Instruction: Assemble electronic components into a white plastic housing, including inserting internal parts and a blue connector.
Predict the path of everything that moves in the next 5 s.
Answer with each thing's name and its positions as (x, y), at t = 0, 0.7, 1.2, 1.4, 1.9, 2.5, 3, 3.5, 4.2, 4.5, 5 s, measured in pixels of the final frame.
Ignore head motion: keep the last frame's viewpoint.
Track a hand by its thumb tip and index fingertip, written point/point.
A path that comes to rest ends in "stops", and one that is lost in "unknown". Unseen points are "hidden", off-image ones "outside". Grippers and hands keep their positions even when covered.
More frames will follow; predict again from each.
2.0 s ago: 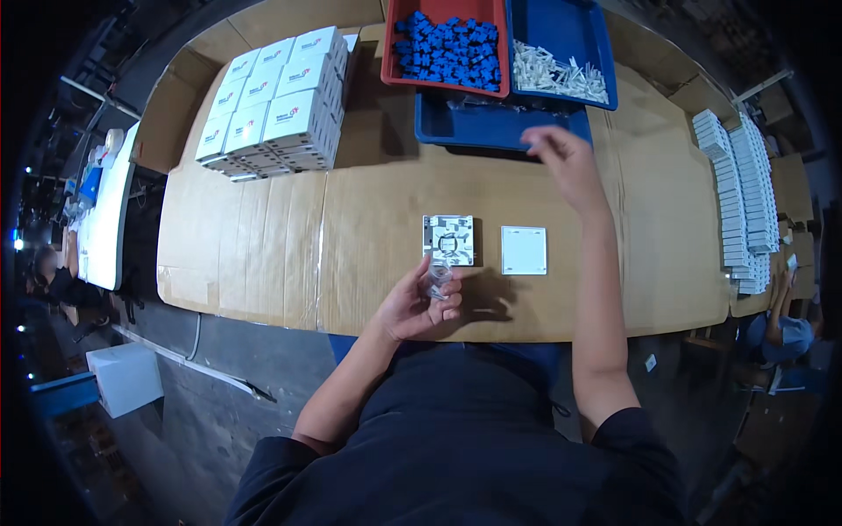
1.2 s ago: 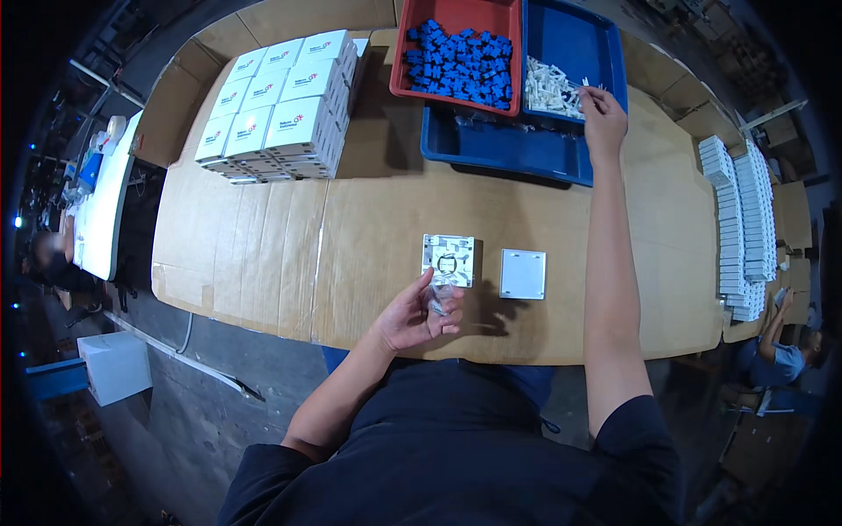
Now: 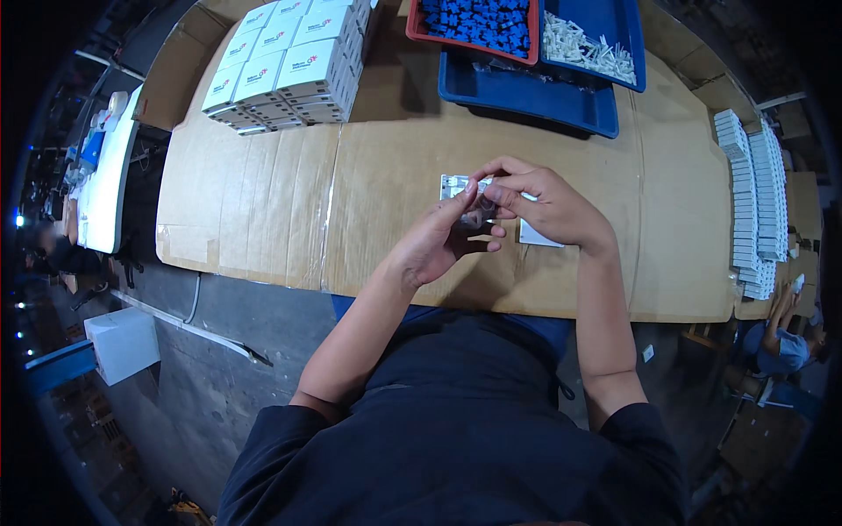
small clear plastic bag: (476, 210) (451, 246) (450, 240) (456, 225) (457, 187) (475, 204) (472, 209) (474, 204) stops
small white wall plug: hidden hidden hidden (579, 44) (503, 162) (483, 187) hidden hidden hidden hidden hidden
left hand: (467, 183)/(494, 194) (440, 218)/(477, 241) (438, 216)/(479, 233) (436, 198)/(484, 211) (433, 161)/(488, 169) (457, 177)/(499, 197) (456, 184)/(492, 200) (469, 201)/(496, 214) (459, 190)/(462, 182) stops
right hand: (492, 202)/(482, 203) (565, 102)/(558, 99) (564, 50)/(560, 46) (574, 40)/(574, 35) (523, 162)/(512, 152) (499, 194)/(490, 185) (486, 198)/(484, 196) (491, 208)/(494, 202) (487, 190)/(484, 182) (483, 189)/(480, 186) (480, 191)/(478, 188)

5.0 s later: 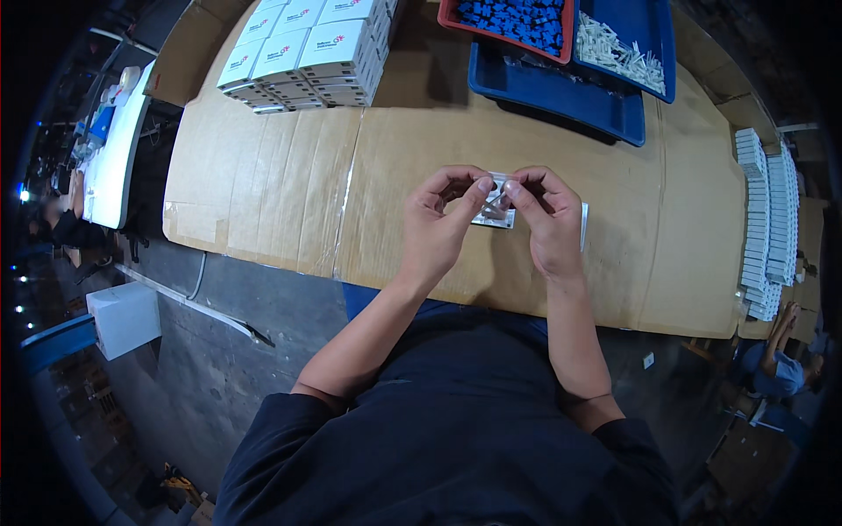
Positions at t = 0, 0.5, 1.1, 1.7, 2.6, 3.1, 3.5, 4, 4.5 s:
left hand: (485, 184)/(486, 178) (490, 189)/(490, 182) (477, 181)/(485, 186) (485, 189)/(483, 179) (489, 198)/(488, 172) (473, 201)/(478, 190) (474, 204)/(478, 193) (477, 207)/(479, 194) (483, 224)/(476, 205)
right hand: (511, 187)/(508, 182) (505, 190)/(502, 187) (525, 206)/(521, 189) (500, 199)/(508, 170) (512, 194)/(512, 174) (508, 207)/(511, 194) (505, 211)/(511, 203) stops

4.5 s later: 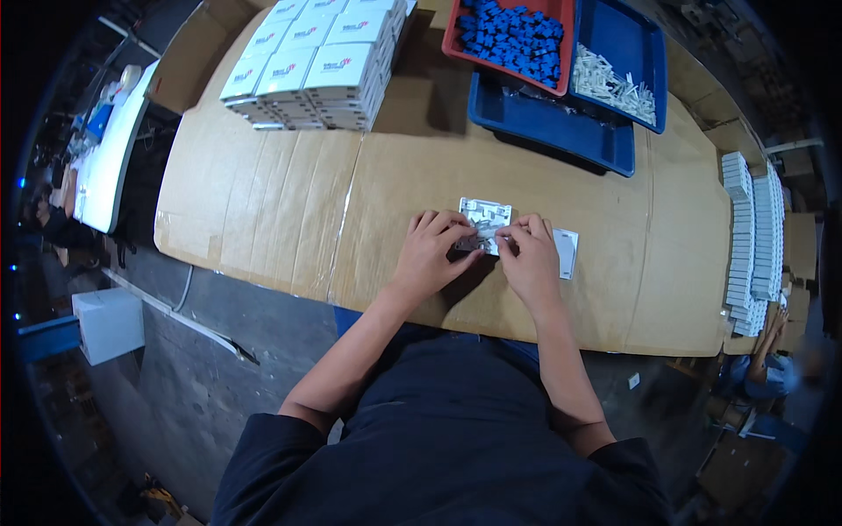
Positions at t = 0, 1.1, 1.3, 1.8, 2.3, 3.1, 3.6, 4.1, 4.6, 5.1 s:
small clear plastic bag: (483, 233) (482, 230) (482, 230) (482, 230) (482, 230) (482, 230) (482, 230) (482, 223) (475, 224) (460, 232)
white plastic housing base: (484, 226) (484, 226) (484, 226) (484, 226) (484, 226) (480, 228) (476, 227) (485, 219) (478, 228) (460, 233)
white square lid with logo: (564, 252) (564, 252) (564, 252) (564, 252) (564, 252) (564, 252) (564, 252) (558, 255) (556, 239) (553, 233)
blue connector: hidden hidden (498, 1) (546, 47) (507, 207) (473, 208) (470, 205) (491, 196) (494, 227) (478, 255)
left hand: (476, 253)/(471, 234) (490, 257)/(466, 195) (491, 260)/(471, 201) (485, 256)/(465, 195) (485, 255)/(468, 192) (484, 258)/(465, 193) (479, 256)/(465, 193) (481, 250)/(464, 189) (473, 242)/(445, 188) (432, 208)/(476, 205)
right hand: (501, 240)/(504, 236) outside outside (545, 48)/(540, 40) (506, 218)/(505, 200) (479, 220)/(478, 204) (482, 224)/(480, 205) (549, 280)/(557, 241) (573, 229)/(574, 228) (538, 248)/(563, 213)

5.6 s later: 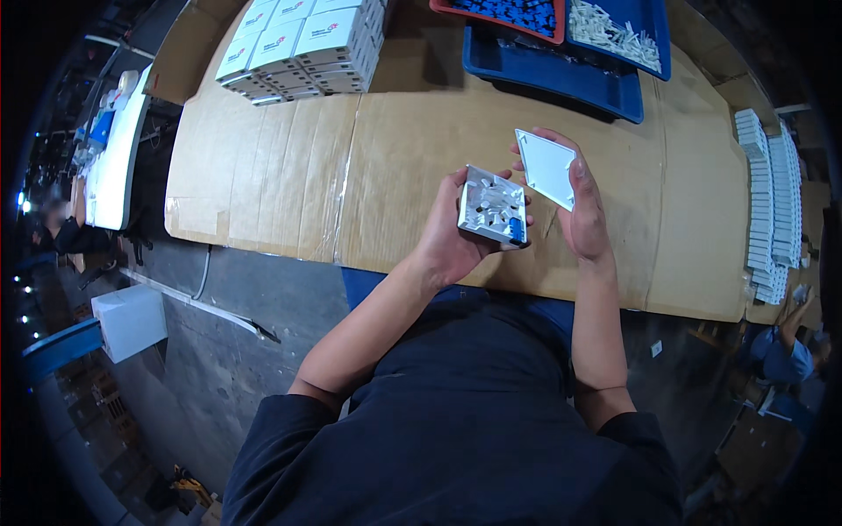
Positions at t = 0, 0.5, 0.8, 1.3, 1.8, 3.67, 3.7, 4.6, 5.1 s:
small clear plastic bag: (492, 204) (496, 205) (495, 207) (499, 207) (503, 205) (520, 209) (520, 209) (513, 205) (505, 214)
white plastic housing base: (493, 206) (500, 206) (500, 210) (502, 208) (504, 208) (526, 213) (525, 213) (519, 208) (514, 220)
white square lid with logo: (546, 167) (503, 180) (487, 189) (489, 186) (496, 180) (504, 193) (504, 194) (496, 196) (495, 210)
blue connector: (516, 229) (523, 225) (522, 229) (525, 227) (525, 226) (545, 233) (545, 233) (543, 226) hidden
left hand: (461, 168)/(513, 176) (457, 169)/(516, 179) (461, 172)/(515, 177) (467, 170)/(518, 177) (473, 170)/(519, 178) (491, 181)/(536, 187) (491, 181)/(535, 187) (482, 179)/(527, 182) (477, 173)/(522, 186)
right hand: (579, 158)/(535, 132) (534, 184)/(504, 156) (508, 196)/(492, 165) (511, 190)/(490, 170) (510, 181)/(489, 172) (532, 190)/(509, 183) (532, 191)/(508, 185) (523, 192)/(500, 181) (518, 218)/(503, 180)

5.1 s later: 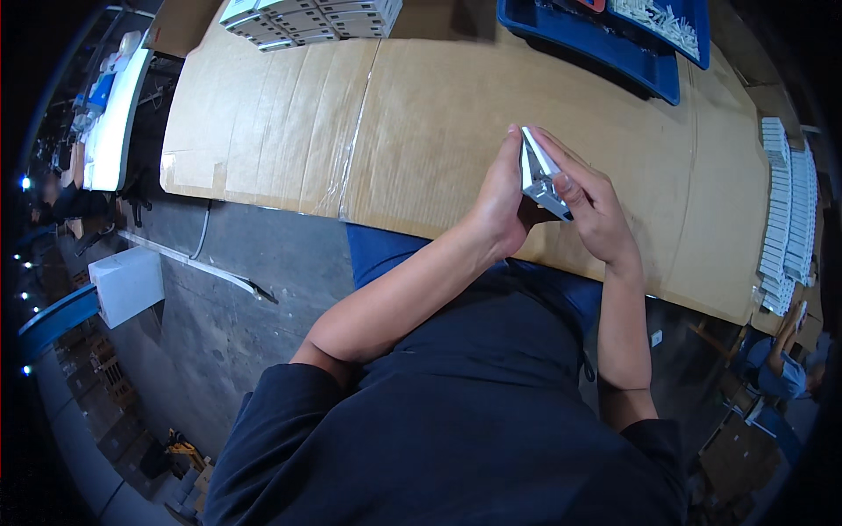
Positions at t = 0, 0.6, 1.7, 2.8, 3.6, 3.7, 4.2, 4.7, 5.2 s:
white plastic housing base: (542, 183) (541, 174) (544, 158) (563, 170) (559, 171) (553, 165) (561, 176) (559, 180) (599, 154)
white square lid with logo: (542, 160) (549, 168) (547, 170) (564, 184) (560, 179) (553, 175) (558, 190) (550, 174) (588, 152)
left hand: (507, 126)/(554, 147) (512, 119)/(549, 135) (545, 182)/(548, 159) (547, 191)/(552, 151) (539, 191)/(543, 154) (535, 187)/(538, 149) (531, 199)/(527, 158) (528, 172)/(550, 184) (563, 212)/(576, 162)
right hand: (554, 178)/(537, 137) (533, 208)/(536, 133) (558, 187)/(567, 164) (568, 199)/(578, 161) (564, 194)/(573, 160) (557, 185)/(568, 151) (574, 204)/(584, 167) (589, 168)/(595, 131) (578, 185)/(606, 140)

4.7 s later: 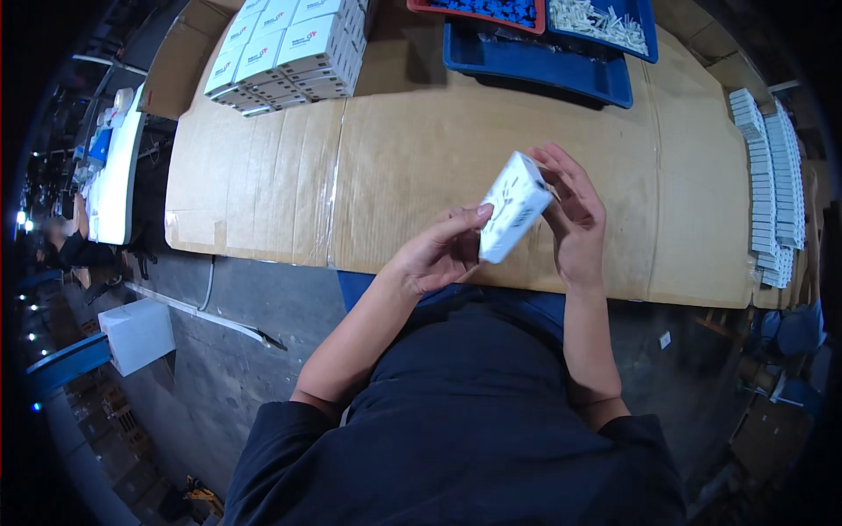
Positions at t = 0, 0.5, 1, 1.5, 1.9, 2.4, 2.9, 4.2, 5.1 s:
white plastic housing base: (516, 208) (549, 177) (612, 218) (728, 288) (779, 278) (782, 241) (775, 236) hidden hidden
white square lid with logo: (505, 204) (537, 177) (608, 219) (729, 288) (778, 278) (780, 240) hidden hidden hidden
left hand: (482, 206)/(509, 213) (523, 237)/(525, 189) (499, 271)/(502, 248) (547, 261)/(552, 242) (555, 255)/(562, 239) (550, 253)/(556, 234) (550, 251)/(555, 233) (388, 193)/(379, 179) (403, 215)/(382, 193)
right hand: (537, 192)/(540, 156) (528, 210)/(555, 162) (607, 239)/(614, 223) (728, 301)/(727, 296) (780, 279)/(778, 278) (781, 230)/(787, 243) (773, 222)/(780, 232) (581, 129)/(579, 126) outside

